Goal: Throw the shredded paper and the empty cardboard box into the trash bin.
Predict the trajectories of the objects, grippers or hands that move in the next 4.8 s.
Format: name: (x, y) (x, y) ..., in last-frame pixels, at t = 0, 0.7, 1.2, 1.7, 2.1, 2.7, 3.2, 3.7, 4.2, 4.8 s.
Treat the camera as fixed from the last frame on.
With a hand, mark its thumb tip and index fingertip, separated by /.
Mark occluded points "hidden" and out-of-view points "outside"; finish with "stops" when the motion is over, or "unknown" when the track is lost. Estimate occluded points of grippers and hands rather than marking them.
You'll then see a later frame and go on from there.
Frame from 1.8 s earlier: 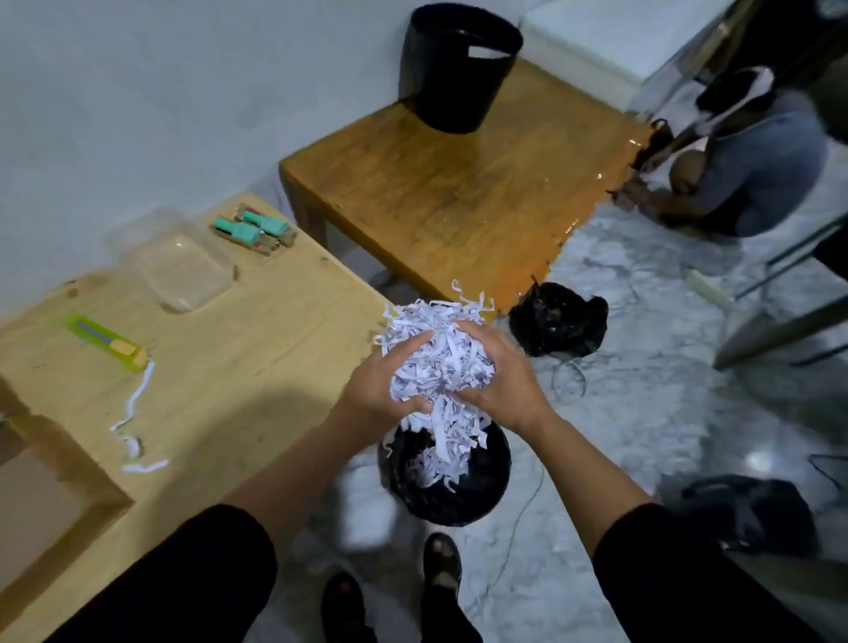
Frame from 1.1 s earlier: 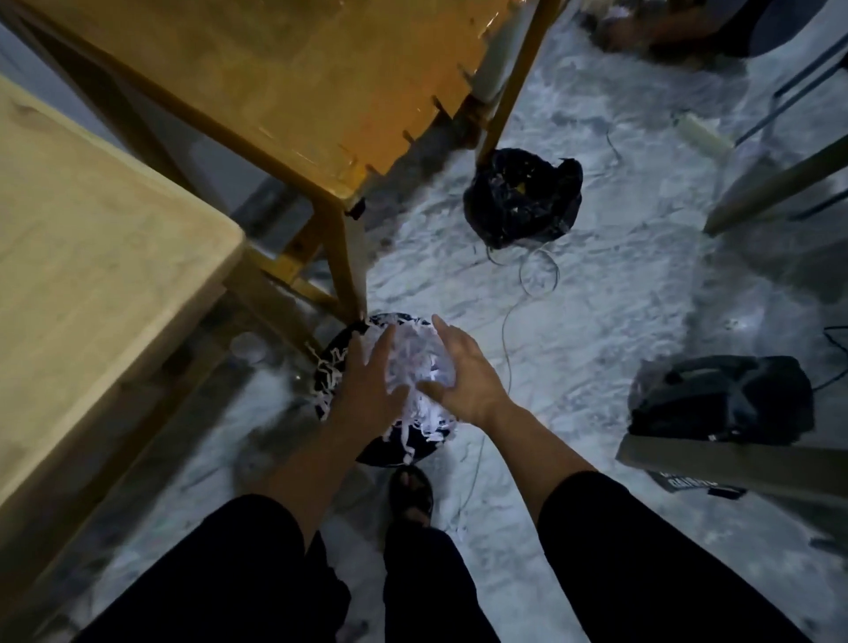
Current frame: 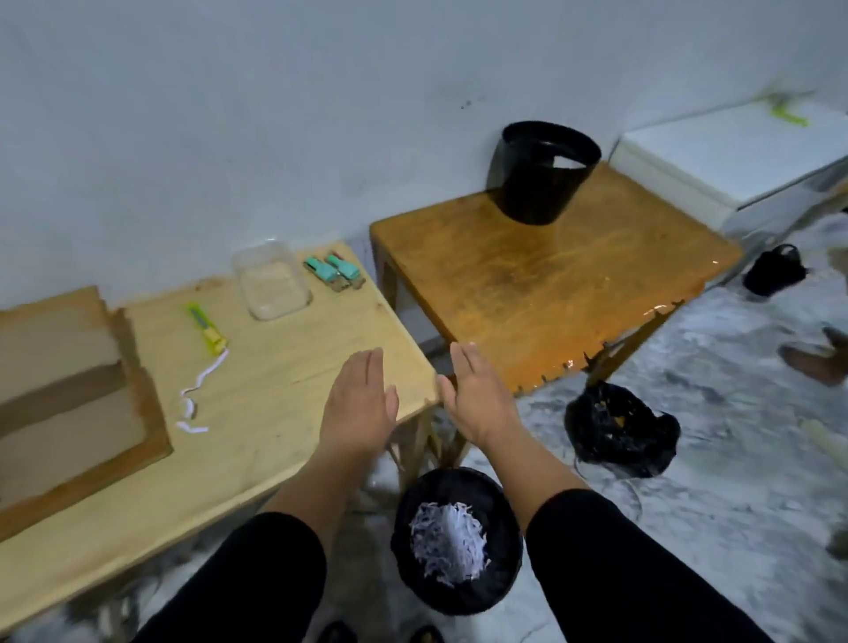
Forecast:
loose white paper strips: (196, 391) (196, 391) (180, 406) (236, 417) (321, 386) (448, 457) hidden hidden hidden hidden
brown cardboard box: (66, 418) (66, 418) (66, 418) (66, 418) (66, 418) (66, 418) (66, 418) (66, 418) (66, 418) outside
left hand: (390, 386)/(373, 363) (230, 465)/(198, 450) (224, 465)/(191, 449) (226, 461)/(194, 447) (302, 429)/(293, 407) (375, 428)/(369, 398) (378, 429)/(365, 406) (288, 360)/(269, 332) outside (14, 500)/outside
right hand: (442, 369)/(455, 335) (270, 404)/(281, 367) (177, 427)/(180, 393) (234, 414)/(236, 409) (318, 384)/(322, 383) (453, 458)/(457, 458) (452, 460)/(470, 436) (347, 348)/(364, 309) (102, 388)/(154, 323) (71, 481)/(135, 405)

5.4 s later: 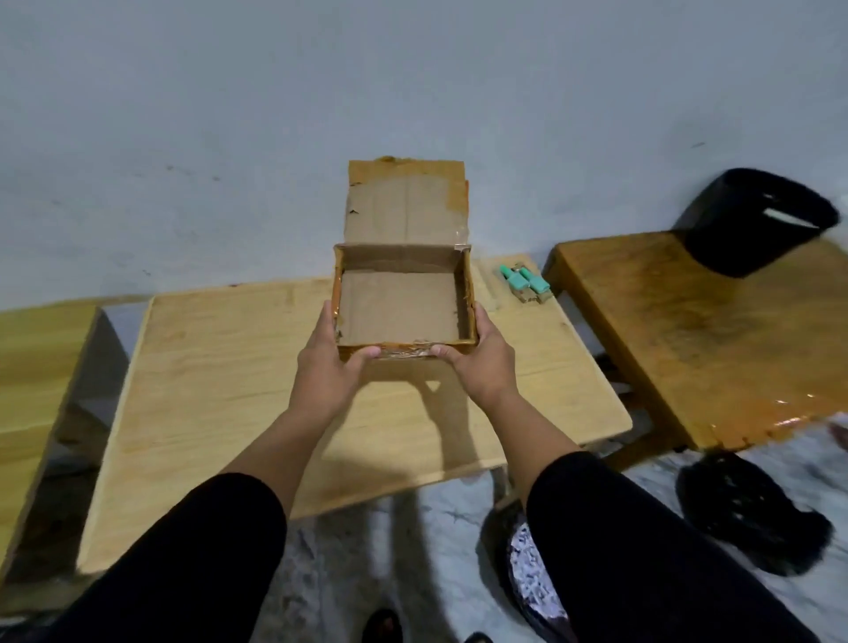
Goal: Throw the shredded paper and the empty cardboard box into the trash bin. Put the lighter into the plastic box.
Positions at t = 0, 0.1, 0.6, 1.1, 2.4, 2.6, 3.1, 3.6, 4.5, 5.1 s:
brown cardboard box: (404, 276) (460, 265) (789, 411) (722, 556) (563, 562) (563, 562) (563, 562) (563, 562) hidden hidden
pair of teal lighters: (525, 282) (525, 282) (525, 282) (525, 282) (525, 282) (525, 282) (525, 282) (521, 279) (481, 250) (467, 278)
left hand: (377, 344)/(325, 297) (435, 334)/(387, 281) (761, 468)/(724, 386) (738, 589)/(706, 513) (747, 300)/(730, 259) (647, 259)/(632, 232) (487, 265)/(463, 240) (484, 302)/(447, 270) stops
right hand: (430, 346)/(475, 301) (485, 342)/(534, 297) (829, 518)/outside (759, 640)/outside (820, 325)/outside (730, 270)/(765, 234) (547, 267)/(567, 243) (519, 290)/(543, 266) (478, 255)/(498, 243) (473, 280)/(481, 267)

